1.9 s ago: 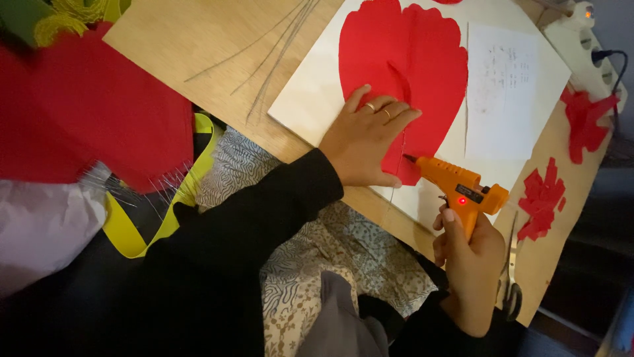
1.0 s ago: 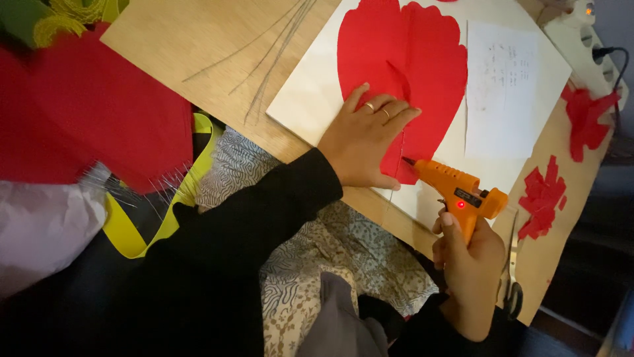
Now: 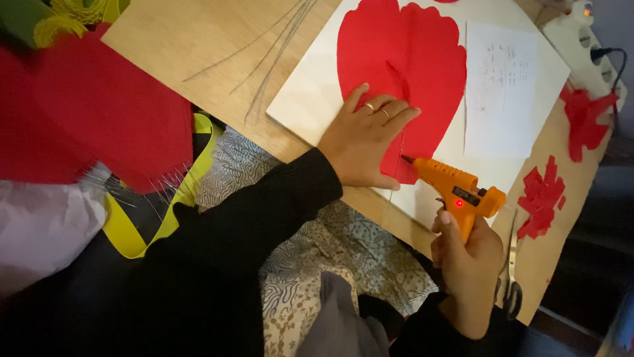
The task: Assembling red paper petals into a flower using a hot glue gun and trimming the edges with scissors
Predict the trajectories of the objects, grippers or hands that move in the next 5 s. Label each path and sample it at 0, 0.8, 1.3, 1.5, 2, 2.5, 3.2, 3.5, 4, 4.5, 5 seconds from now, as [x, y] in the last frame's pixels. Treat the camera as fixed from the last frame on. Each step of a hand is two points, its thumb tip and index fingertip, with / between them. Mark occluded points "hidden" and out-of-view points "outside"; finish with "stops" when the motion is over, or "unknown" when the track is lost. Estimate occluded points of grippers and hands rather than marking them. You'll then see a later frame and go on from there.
orange hot glue gun: [459, 194] [457, 200] [458, 201] [458, 202] [458, 203] [455, 204] [454, 203] [456, 205] [455, 208] [457, 208] [452, 203]
right hand: [447, 210]/[441, 226] [444, 216]/[442, 231] [444, 218]/[441, 237] [446, 219]/[444, 235] [444, 222]/[441, 240] [443, 222]/[443, 240] [442, 222]/[439, 235] [443, 222]/[446, 238] [442, 225]/[444, 244] [444, 224]/[447, 259] [441, 221]/[441, 250]

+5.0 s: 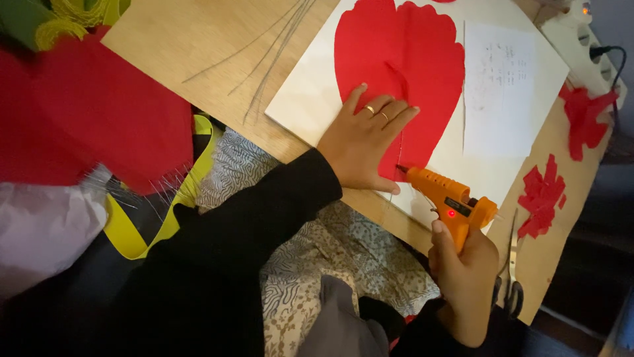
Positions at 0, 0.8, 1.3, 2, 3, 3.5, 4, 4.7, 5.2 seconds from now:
orange hot glue gun: [451, 203] [487, 201] [520, 136] stops
narrow red paper strip: [398, 79] [398, 79] [398, 79] [413, 130] [403, 179] [401, 181] [398, 183] [396, 173] [413, 183]
left hand: [398, 194]/[416, 108] [399, 195]/[417, 109] [397, 195]/[431, 99] [401, 196]/[428, 99] [399, 180]/[406, 130] [399, 178]/[409, 125] [400, 187]/[413, 111] [396, 192]/[417, 107] [405, 166]/[421, 168]
right hand: [440, 221]/[441, 250] [473, 225]/[473, 242] [534, 143]/[550, 150] [409, 138]/[418, 134] [401, 200]/[404, 186] [417, 173]/[409, 140] [410, 150]/[407, 132] [387, 189]/[400, 161] [396, 220]/[392, 214]

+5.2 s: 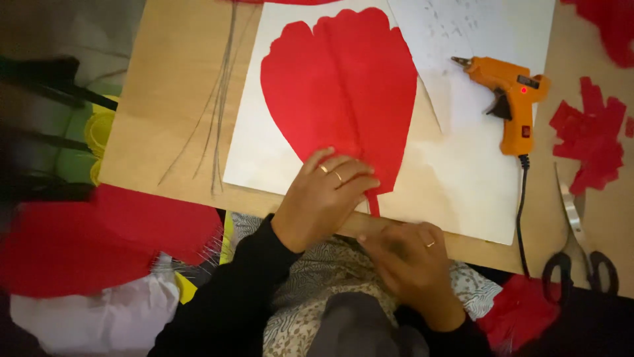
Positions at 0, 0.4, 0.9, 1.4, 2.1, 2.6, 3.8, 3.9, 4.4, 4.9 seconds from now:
orange hot glue gun: [512, 88] [512, 88] [512, 88] [512, 88] [512, 88] [512, 88] [512, 88] [512, 88] [543, 82] [441, 207]
narrow red paper strip: [372, 201] [379, 193] [381, 167] [378, 177] [369, 176] [365, 169] [362, 164] [363, 164] [360, 166] [357, 169]
left hand: [358, 186]/[375, 183] [371, 187]/[379, 171] [373, 198]/[381, 156] [376, 194]/[376, 172] [373, 195]/[377, 169] [366, 176]/[379, 159] [372, 194]/[372, 151] [372, 196]/[373, 152] [372, 197]/[371, 152] [370, 202]/[369, 151]
right hand: [370, 244]/[362, 240] [380, 224]/[376, 205] [381, 176]/[382, 170] [386, 176]/[399, 172] [385, 228]/[382, 211] [377, 227]/[376, 202] [525, 135]/[534, 143] [506, 130]/[530, 131] [524, 135]/[528, 122] [438, 234]/[428, 243]

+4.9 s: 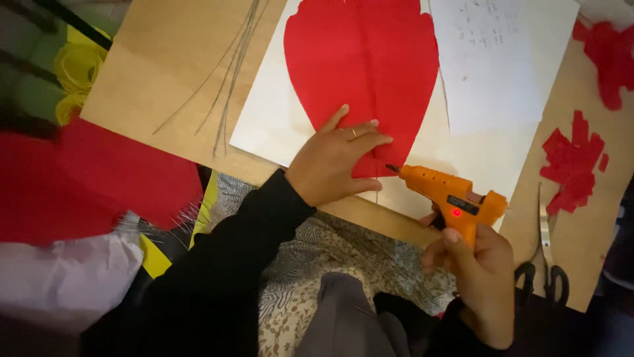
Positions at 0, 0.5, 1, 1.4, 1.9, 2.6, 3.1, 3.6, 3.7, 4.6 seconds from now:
orange hot glue gun: [455, 202] [444, 202] [442, 203] [445, 206] [439, 206] [438, 207] [442, 212] stops
right hand: [447, 227]/[431, 235] [441, 224]/[427, 220] [440, 223]/[427, 217] [440, 227]/[422, 240] [434, 225]/[420, 241] [433, 226]/[422, 243] [438, 232]/[425, 248] [438, 232]/[433, 266] [438, 232]/[435, 265] [435, 233]/[435, 274]

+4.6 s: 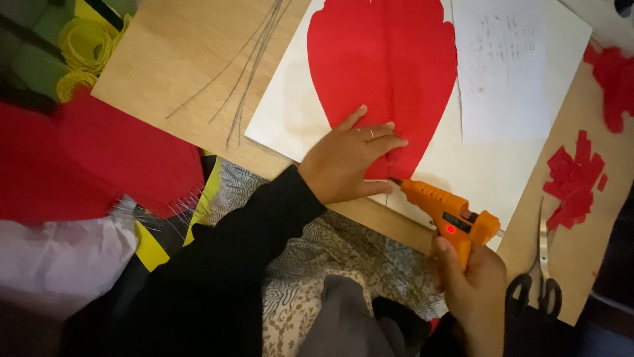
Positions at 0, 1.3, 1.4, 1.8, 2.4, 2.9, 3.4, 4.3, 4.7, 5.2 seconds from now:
orange hot glue gun: [451, 218] [527, 117] stops
black-handled scissors: [543, 258] [543, 258] [543, 258] [543, 258] [543, 258] [543, 258] [543, 258] [538, 282] [538, 298] [537, 294]
narrow red paper strip: [390, 157] [398, 170] [398, 175] [394, 185] [393, 184] [393, 187] [393, 187] [401, 193] [397, 187] [397, 189]
left hand: [395, 193]/[404, 141] [389, 201]/[415, 118] [400, 201]/[417, 119] [394, 198]/[418, 119] [390, 201]/[418, 124] [386, 201]/[411, 136] [383, 204]/[393, 167] [403, 201]/[398, 202] [404, 188]/[396, 189] [406, 190]/[396, 191]
right hand: [443, 238]/[438, 278] [412, 175]/[402, 167] [408, 180]/[401, 175] [397, 185]/[394, 182] [404, 176]/[396, 160] [419, 192]/[409, 189] [496, 251]/[477, 244] [511, 317]/[542, 296] [522, 332]/[556, 313] [497, 317]/[540, 283]

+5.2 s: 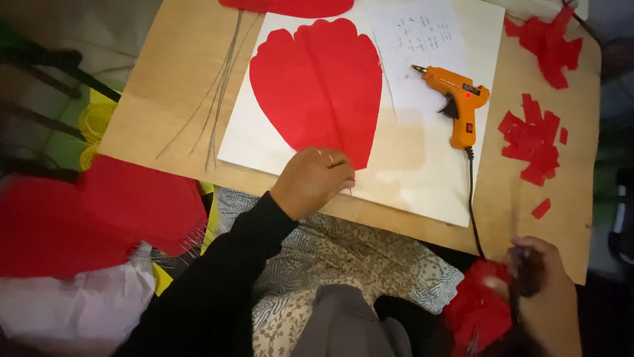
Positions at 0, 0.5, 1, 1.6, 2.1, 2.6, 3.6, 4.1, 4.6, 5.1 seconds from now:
black-handled scissors: [518, 253] [423, 178] [414, 171] [412, 170] [411, 166] [407, 170] [402, 170] [403, 172] [527, 192] [524, 218]
narrow red paper strip: [348, 177] [334, 161] [335, 164] [334, 162] [334, 163] [334, 161] [334, 158] [332, 156] [326, 149] [416, 232]
left hand: [356, 176]/[346, 178] [352, 160]/[348, 161] [352, 161]/[346, 163] [349, 157]/[344, 163] [350, 159]/[342, 167] [351, 158]/[346, 161] [351, 155]/[349, 159] [348, 152]/[347, 156] [338, 143]/[339, 150] [424, 222]/[418, 229]
right hand: [484, 284]/[517, 241] [434, 207]/[435, 167] [440, 176]/[423, 153] [468, 163]/[425, 153] [427, 189]/[416, 152] [438, 185]/[417, 153] [431, 172]/[414, 157] [435, 173]/[433, 165] [510, 231]/[531, 197] [525, 244]/[541, 230]

